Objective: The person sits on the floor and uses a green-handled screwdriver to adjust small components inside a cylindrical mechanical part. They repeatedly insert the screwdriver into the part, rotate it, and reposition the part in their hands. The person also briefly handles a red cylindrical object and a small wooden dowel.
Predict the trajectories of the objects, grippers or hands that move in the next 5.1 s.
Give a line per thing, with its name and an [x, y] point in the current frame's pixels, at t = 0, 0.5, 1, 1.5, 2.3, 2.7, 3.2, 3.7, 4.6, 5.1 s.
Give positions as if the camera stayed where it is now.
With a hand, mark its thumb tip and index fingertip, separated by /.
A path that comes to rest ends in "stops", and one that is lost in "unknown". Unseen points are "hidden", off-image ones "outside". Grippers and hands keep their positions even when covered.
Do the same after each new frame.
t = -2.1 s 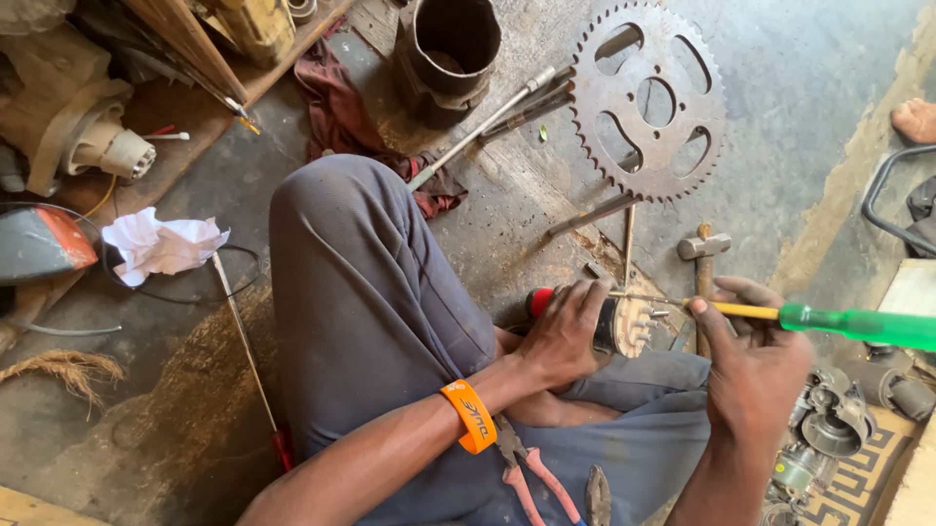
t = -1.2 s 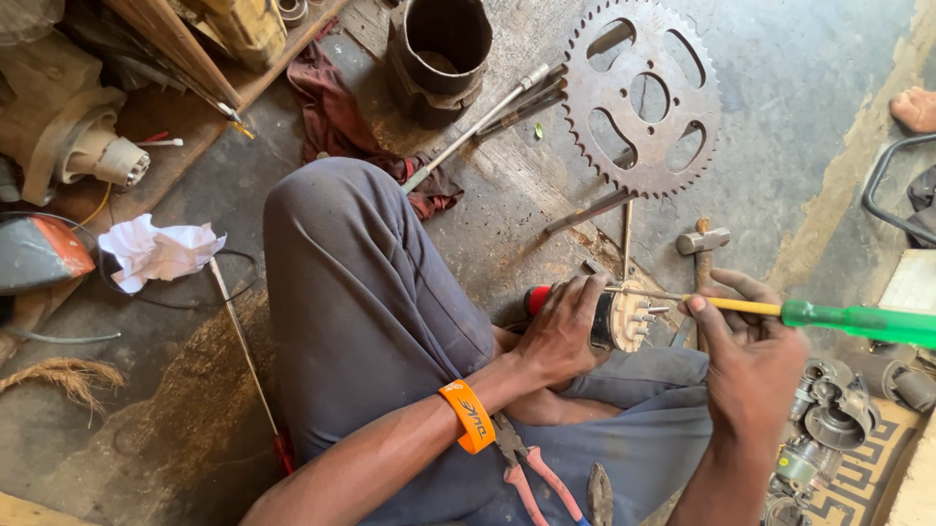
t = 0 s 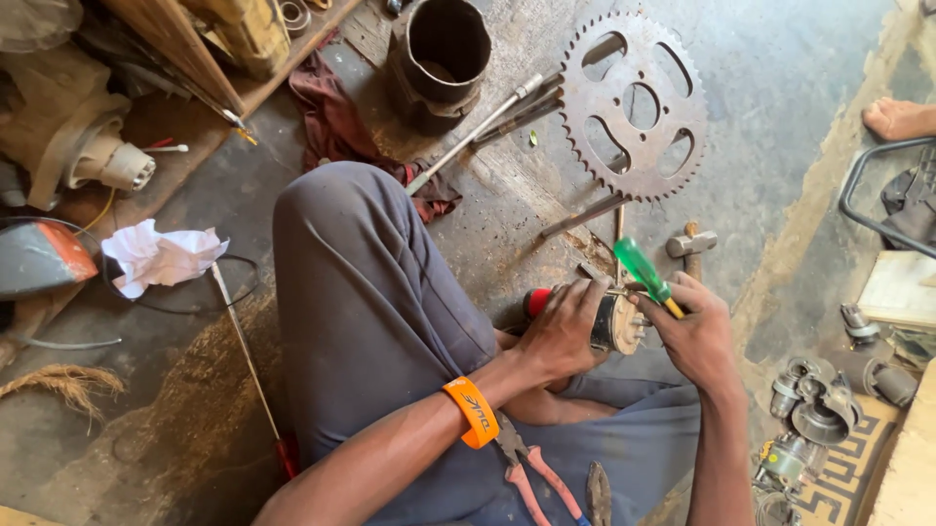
green-handled screwdriver: [658, 289] [655, 295] [645, 286] [644, 290] [639, 279] [635, 280] [643, 279] [840, 310] [776, 273] [772, 270]
black cylindrical part with beige terminal cap: [616, 321] [621, 322] [616, 326] [618, 326] [615, 323] [608, 319] [607, 320] [613, 314] [619, 302] [617, 301]
right hand: [636, 301]/[640, 294] [640, 299]/[640, 287] [634, 298]/[641, 293] [646, 305]/[648, 291] [630, 294]/[634, 295] [633, 295]/[644, 288] [624, 294]/[634, 290] [786, 302]/[782, 292] [729, 269]/[729, 262] [722, 269]/[727, 258]

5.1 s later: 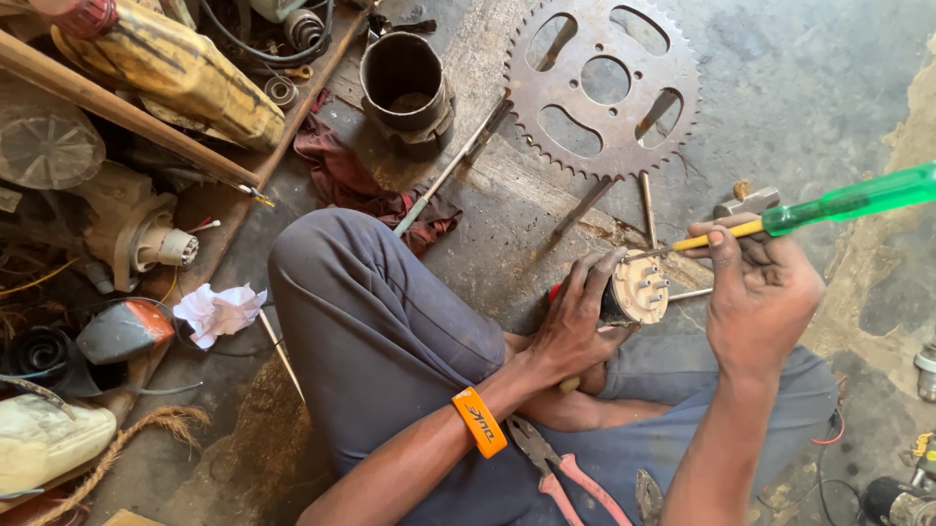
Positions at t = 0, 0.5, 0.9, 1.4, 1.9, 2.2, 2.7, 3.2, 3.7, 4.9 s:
green-handled screwdriver: [778, 221] [739, 219] [763, 218] [770, 236] [705, 209] [635, 229] [722, 216] [706, 223] [778, 246] [661, 256]
black cylindrical part with beige terminal cap: [632, 289] [634, 287] [631, 287] [635, 291] [632, 293] [619, 294] [624, 291] [610, 288] [602, 292] [582, 268]
left hand: [638, 329]/[617, 249] [637, 325]/[617, 246] [635, 325]/[614, 244] [638, 325]/[612, 246] [634, 329]/[618, 252] [634, 327]/[612, 256] [628, 326]/[606, 246] [624, 338]/[593, 239] [618, 338]/[607, 247] [571, 307]/[576, 222]
right hand: [717, 233]/[721, 218] [671, 245]/[689, 216] [678, 248]/[704, 218] [667, 250]/[693, 224] [680, 243]/[681, 240] [623, 262]/[649, 252] [688, 248]/[695, 253] [688, 240]/[681, 242] [728, 255]/[726, 250] [638, 264]/[644, 251]

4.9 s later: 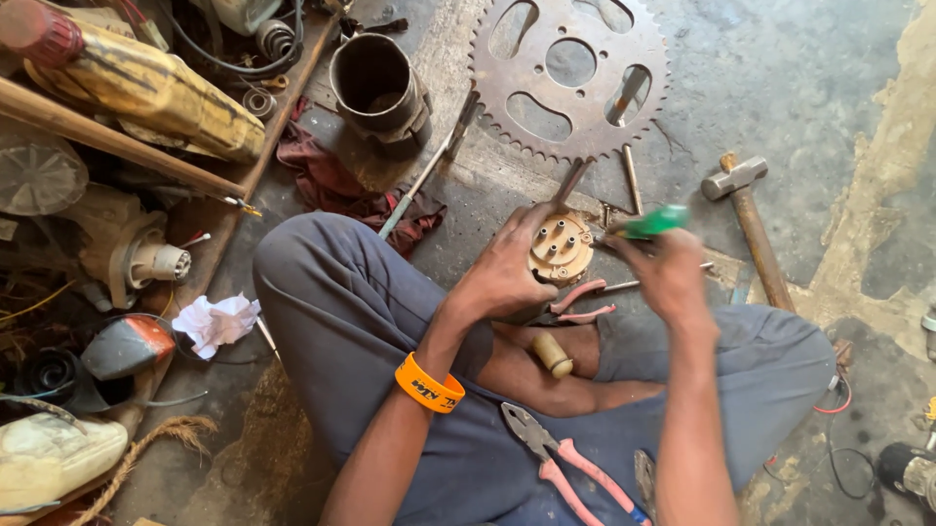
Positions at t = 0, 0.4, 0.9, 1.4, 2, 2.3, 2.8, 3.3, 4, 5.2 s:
green-handled screwdriver: [638, 228] [719, 210] [685, 213] [658, 204] [648, 206] [637, 208] [637, 225] [623, 226] [628, 222] [620, 226]
left hand: [551, 289]/[549, 203] [545, 286]/[554, 204] [550, 281]/[565, 205] [542, 271]/[565, 208] [586, 286]/[578, 220] [585, 291]/[573, 221] [585, 282]/[580, 229] [587, 291]/[576, 232] [588, 289]/[572, 221] [586, 291]/[571, 223]
right hand: [615, 238]/[621, 225] [665, 226]/[664, 214] [636, 228]/[639, 214] [617, 222]/[626, 209] [608, 228]/[623, 215] [596, 230]/[614, 219] [600, 266]/[611, 221] [707, 146]/[672, 183] [657, 172]/[703, 168] [640, 204]/[680, 131]

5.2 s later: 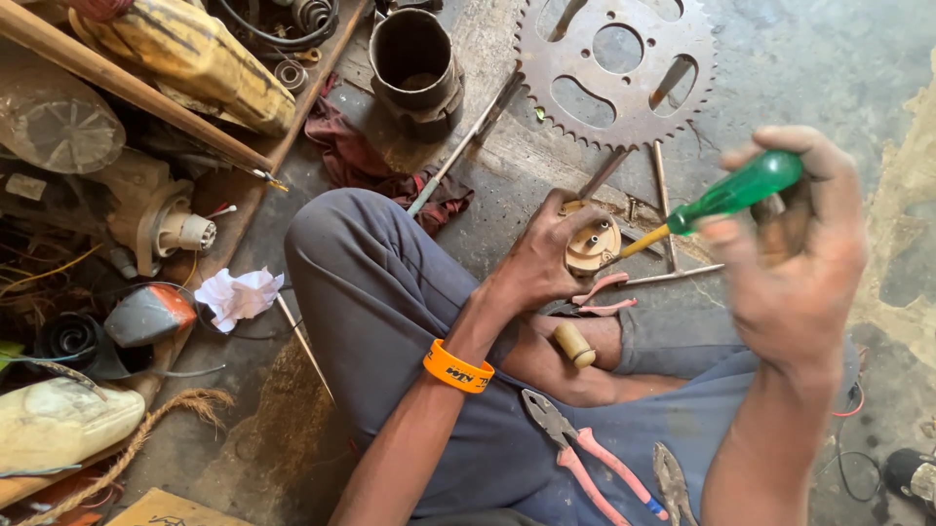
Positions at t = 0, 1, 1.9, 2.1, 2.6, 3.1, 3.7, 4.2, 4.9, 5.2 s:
right hand: [706, 198]/[764, 123] [691, 205]/[765, 134] [681, 202]/[778, 121] [697, 204]/[791, 121] [632, 236]/[671, 194] [657, 238]/[681, 211] [657, 237]/[671, 194] [703, 198]/[708, 176] [739, 215]/[781, 151] [755, 192]/[805, 137]

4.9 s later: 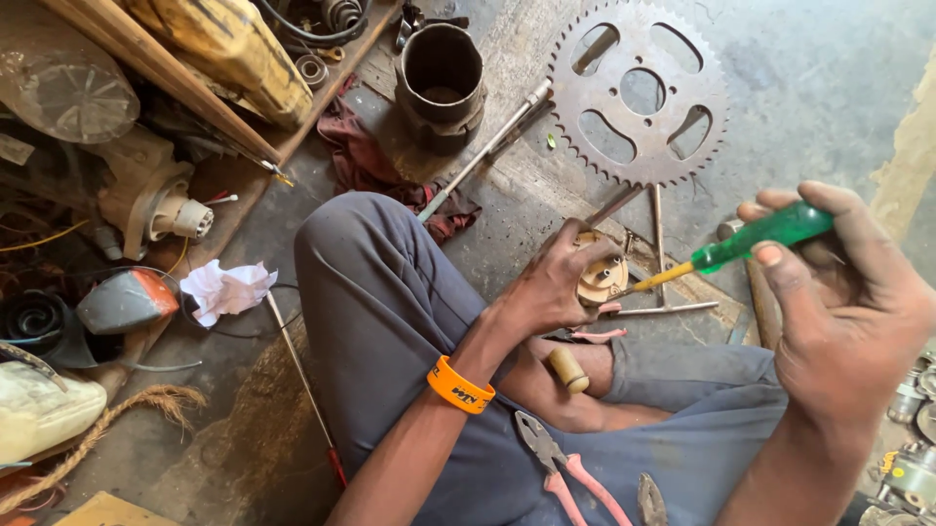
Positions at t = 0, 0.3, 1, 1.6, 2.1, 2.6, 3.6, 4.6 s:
left hand: [618, 312]/[619, 251] [615, 313]/[623, 246] [612, 322]/[614, 239] stops
right hand: [759, 252]/[801, 199] [775, 233]/[824, 189] [783, 217]/[833, 189] [800, 245]/[824, 202] [789, 230]/[825, 185] [794, 215]/[827, 182] [792, 230]/[839, 190] [825, 243]/[837, 206]

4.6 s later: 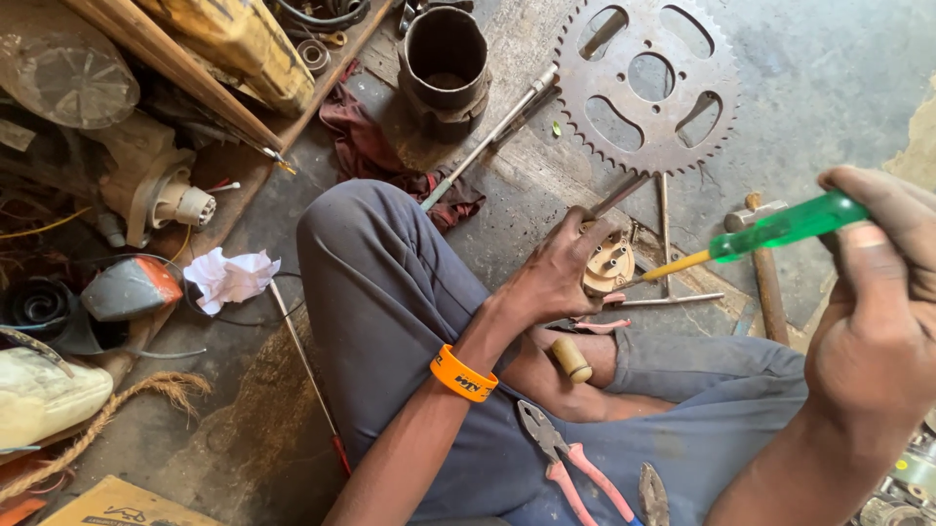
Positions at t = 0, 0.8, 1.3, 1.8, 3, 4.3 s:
green-handled screwdriver: [725, 248] [722, 245] [721, 252] [738, 267] [735, 254] [731, 244]
left hand: [618, 303]/[615, 226] [619, 300]/[615, 224] [620, 302]/[614, 224] [616, 309]/[617, 223] [594, 293]/[605, 223] [620, 297]/[611, 209]
right hand: [835, 233]/[848, 195] [814, 234]/[841, 196] [807, 225]/[832, 201] [804, 232]/[845, 214] [783, 234]/[819, 188] [798, 242]/[838, 184]

